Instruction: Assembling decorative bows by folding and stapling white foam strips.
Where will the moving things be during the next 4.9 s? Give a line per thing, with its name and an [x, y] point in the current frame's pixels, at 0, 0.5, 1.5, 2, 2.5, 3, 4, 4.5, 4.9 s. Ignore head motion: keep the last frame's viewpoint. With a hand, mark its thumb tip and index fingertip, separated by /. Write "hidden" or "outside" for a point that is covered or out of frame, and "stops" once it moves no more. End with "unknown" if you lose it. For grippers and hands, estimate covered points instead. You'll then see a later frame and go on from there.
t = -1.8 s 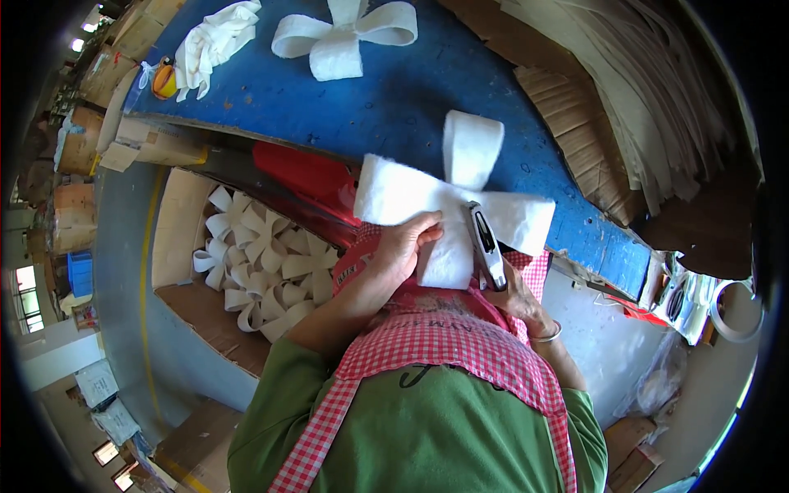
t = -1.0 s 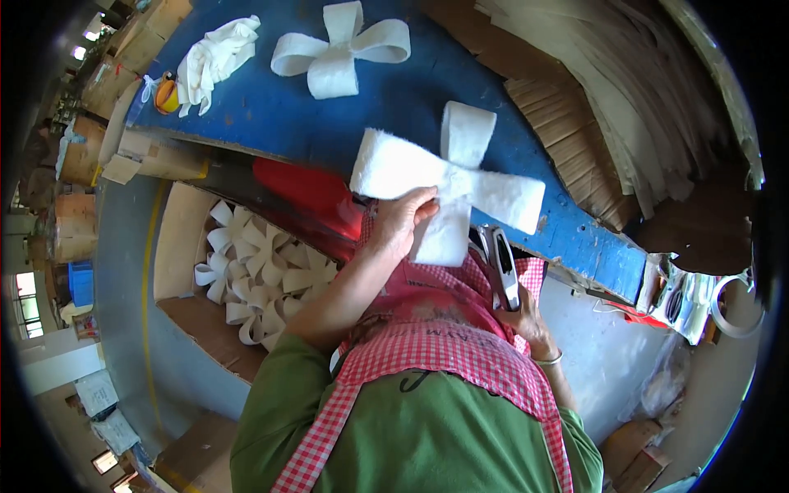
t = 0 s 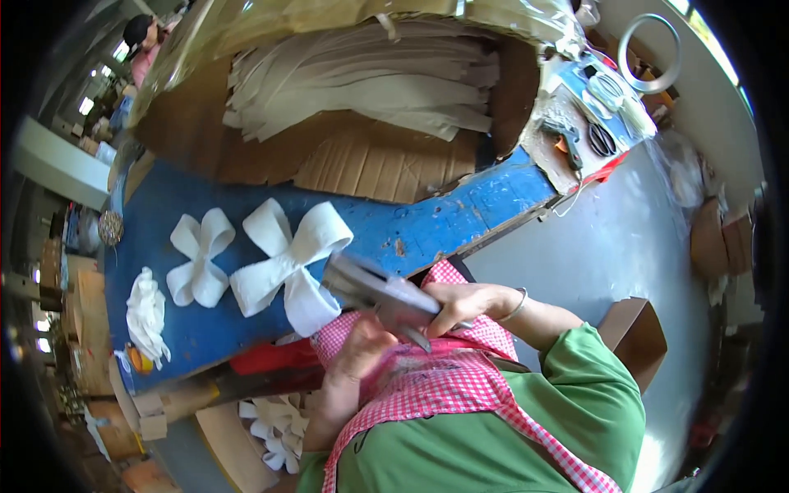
metal plier stapler: [382, 296] [358, 292] [347, 266] [356, 271] [339, 278] [335, 282] [334, 281] [333, 286] [345, 258]
left hand: [391, 334]/[386, 292] [363, 304]/[359, 268] [375, 266]/[357, 253] [379, 271]/[364, 258] [365, 279]/[344, 263] [362, 281]/[342, 268] [363, 280]/[344, 267] [360, 284]/[344, 271] [351, 263]/[351, 240]
right hand: [436, 337]/[425, 329] [419, 287]/[423, 292] [480, 213]/[484, 207] [560, 94]/[554, 89] [542, 97]/[538, 94] [544, 96]/[538, 94] [541, 94]/[538, 95] [555, 86]/[552, 81] [568, 190]/[564, 182]

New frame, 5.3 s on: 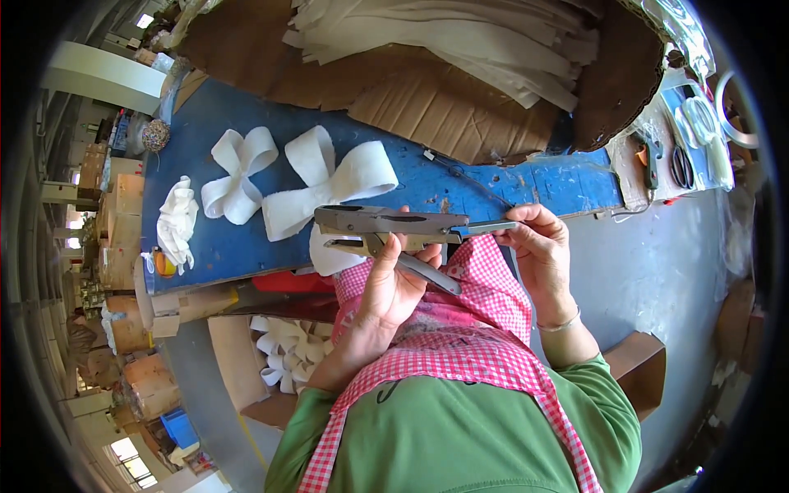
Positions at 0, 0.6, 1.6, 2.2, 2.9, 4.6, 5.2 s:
metal plier stapler: [390, 229] [385, 230] [401, 226] [381, 222] [386, 218] [389, 217] [381, 243]
left hand: [387, 240]/[405, 210] [391, 239]/[403, 213] [385, 236]/[407, 210] [373, 226]/[392, 202] [372, 225]/[390, 204] [377, 228]/[395, 206] [377, 254]/[395, 225]
right hand: [519, 224]/[517, 216] [504, 223]/[503, 217] [499, 230]/[495, 217] [646, 84]/[648, 85] [643, 98]/[645, 103] [701, 137]/[705, 128] [483, 239]/[482, 232]

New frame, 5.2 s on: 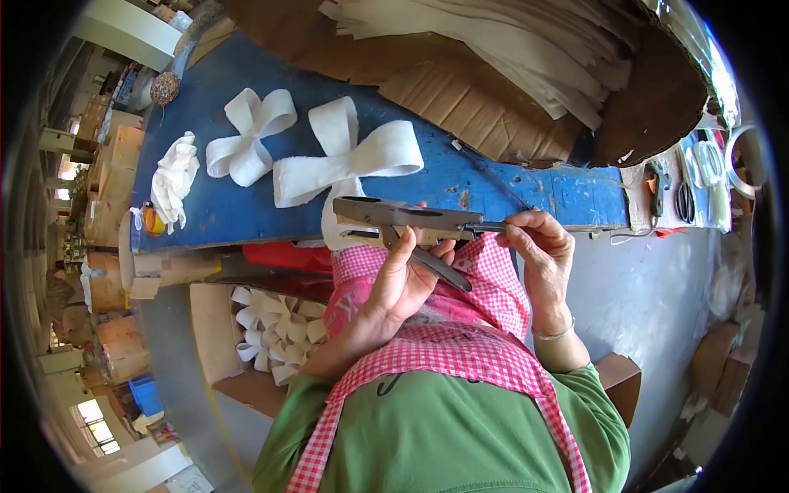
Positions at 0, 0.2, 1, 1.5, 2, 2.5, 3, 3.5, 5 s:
metal plier stapler: [406, 222] [401, 223] [393, 229] [388, 229] [391, 228] [365, 226] [344, 231] [349, 227] [352, 233]
stapler spring pusher rod: [493, 176] [493, 176] [493, 176] [493, 176] [493, 176] [493, 176] [485, 167] [474, 230] [466, 233]
strip of staples: [488, 227] [481, 229] [465, 240] [457, 239] [454, 237] hidden hidden hidden hidden
left hand: [402, 232]/[421, 207] [400, 233]/[417, 208] [394, 240]/[410, 216] [388, 238]/[405, 214] [382, 237]/[404, 215] [345, 239]/[373, 208] [342, 243]/[362, 211] [349, 238]/[367, 208] [359, 244]/[373, 214]
right hand: [513, 231]/[513, 225] [505, 236]/[506, 229] [475, 251]/[483, 233] [471, 247]/[477, 234] [478, 243]/[477, 236] [566, 244]/[569, 234] [504, 185]/[506, 180] [500, 248]/[493, 237] [514, 244]/[496, 234]

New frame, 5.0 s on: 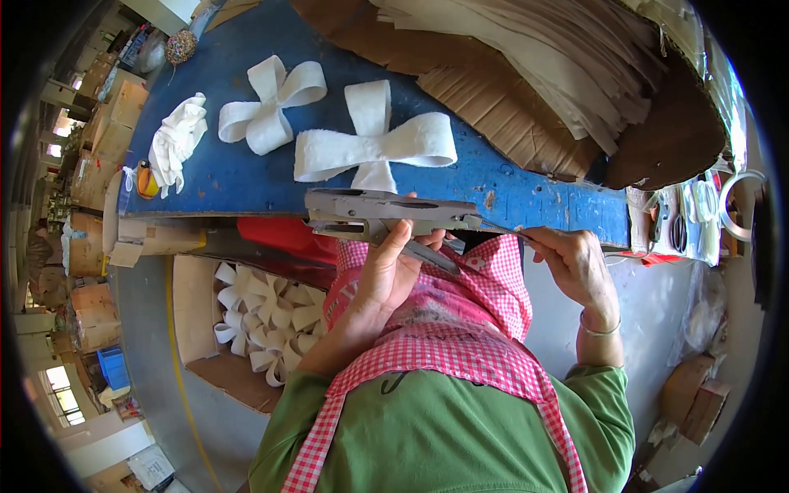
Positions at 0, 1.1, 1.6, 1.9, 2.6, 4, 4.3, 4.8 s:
metal plier stapler: [390, 214] [379, 209] [384, 212] [401, 220] [413, 229] [505, 243] stops
stapler spring pusher rod: [503, 229] [504, 213] [506, 222] [492, 236] hidden hidden hidden hidden
left hand: [399, 226]/[410, 199] [384, 217]/[398, 194] [395, 222]/[405, 196] [421, 235]/[425, 207] [443, 239]/[444, 209] [313, 376]/[315, 379] [315, 379]/[317, 381] [324, 375]/[324, 376]
right hand: [545, 246]/[529, 234] [587, 216]/[585, 196] [545, 237]/[545, 223] [493, 250]/[495, 238] [496, 228]/[493, 224] [518, 290]/[484, 265] [519, 285]/[486, 266] [516, 286]/[479, 264]

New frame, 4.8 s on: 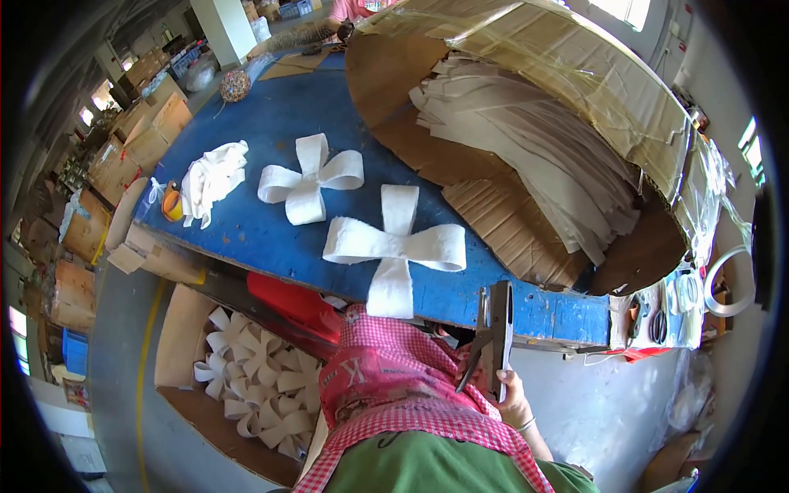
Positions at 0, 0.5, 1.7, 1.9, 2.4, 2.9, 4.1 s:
large white foam bow: [396, 245] [396, 245] [396, 245] [396, 245] [396, 245] [392, 242] [383, 292]
metal plier stapler: [496, 338] [492, 338] [518, 297] [506, 292] [490, 290] stops
left hand: [301, 437]/[300, 438] [313, 432]/[310, 433] [315, 378]/[313, 378] [340, 308]/[345, 300] [370, 268]/[385, 273] [369, 266]/[378, 266] [367, 294]/[376, 294]
right hand: [503, 374]/[472, 355] [501, 372]/[471, 354] [528, 332]/[547, 300] [516, 325]/[534, 292] [486, 321]/[503, 281] [404, 313]/[392, 279] [501, 328]/[532, 295]

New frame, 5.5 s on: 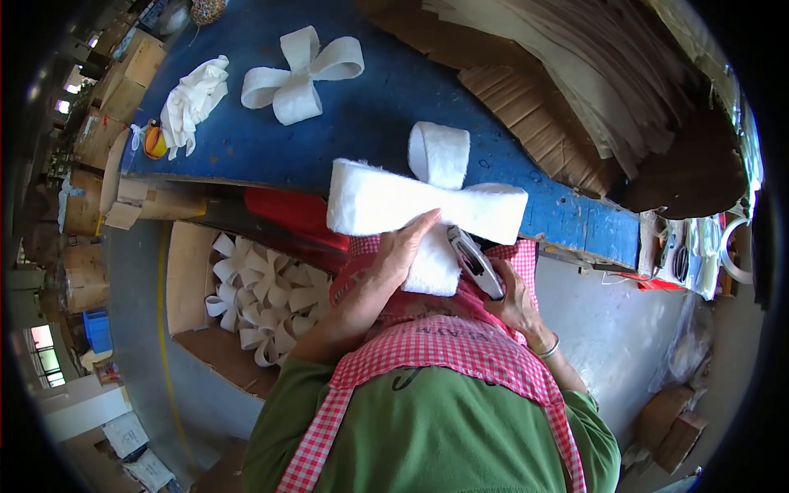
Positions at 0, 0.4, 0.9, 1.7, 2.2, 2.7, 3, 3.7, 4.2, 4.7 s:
large white foam bow: [434, 207] [451, 215] [463, 219] [438, 194] [433, 213] [433, 224] [438, 226] [440, 231] [450, 235] [452, 232]
metal plier stapler: [476, 261] [482, 258] [480, 256] [502, 275] [491, 260] [486, 265] [494, 261] [485, 271] [491, 268] [484, 264]
left hand: [435, 219]/[433, 203] [442, 225]/[448, 217] [444, 239]/[444, 218] [401, 193]/[417, 165] [389, 212]/[398, 220] [378, 218]/[392, 228] [384, 224]/[395, 233] [424, 244]/[397, 237] [438, 253]/[412, 245] [440, 246]/[420, 247]
right hand: [488, 301]/[491, 266] [481, 299]/[482, 263] [482, 293]/[482, 264] [494, 312]/[489, 288] [492, 309]/[484, 277] [491, 318]/[480, 287] [494, 317]/[483, 286] [498, 317]/[486, 284] [494, 320]/[484, 277] [491, 309]/[483, 268]

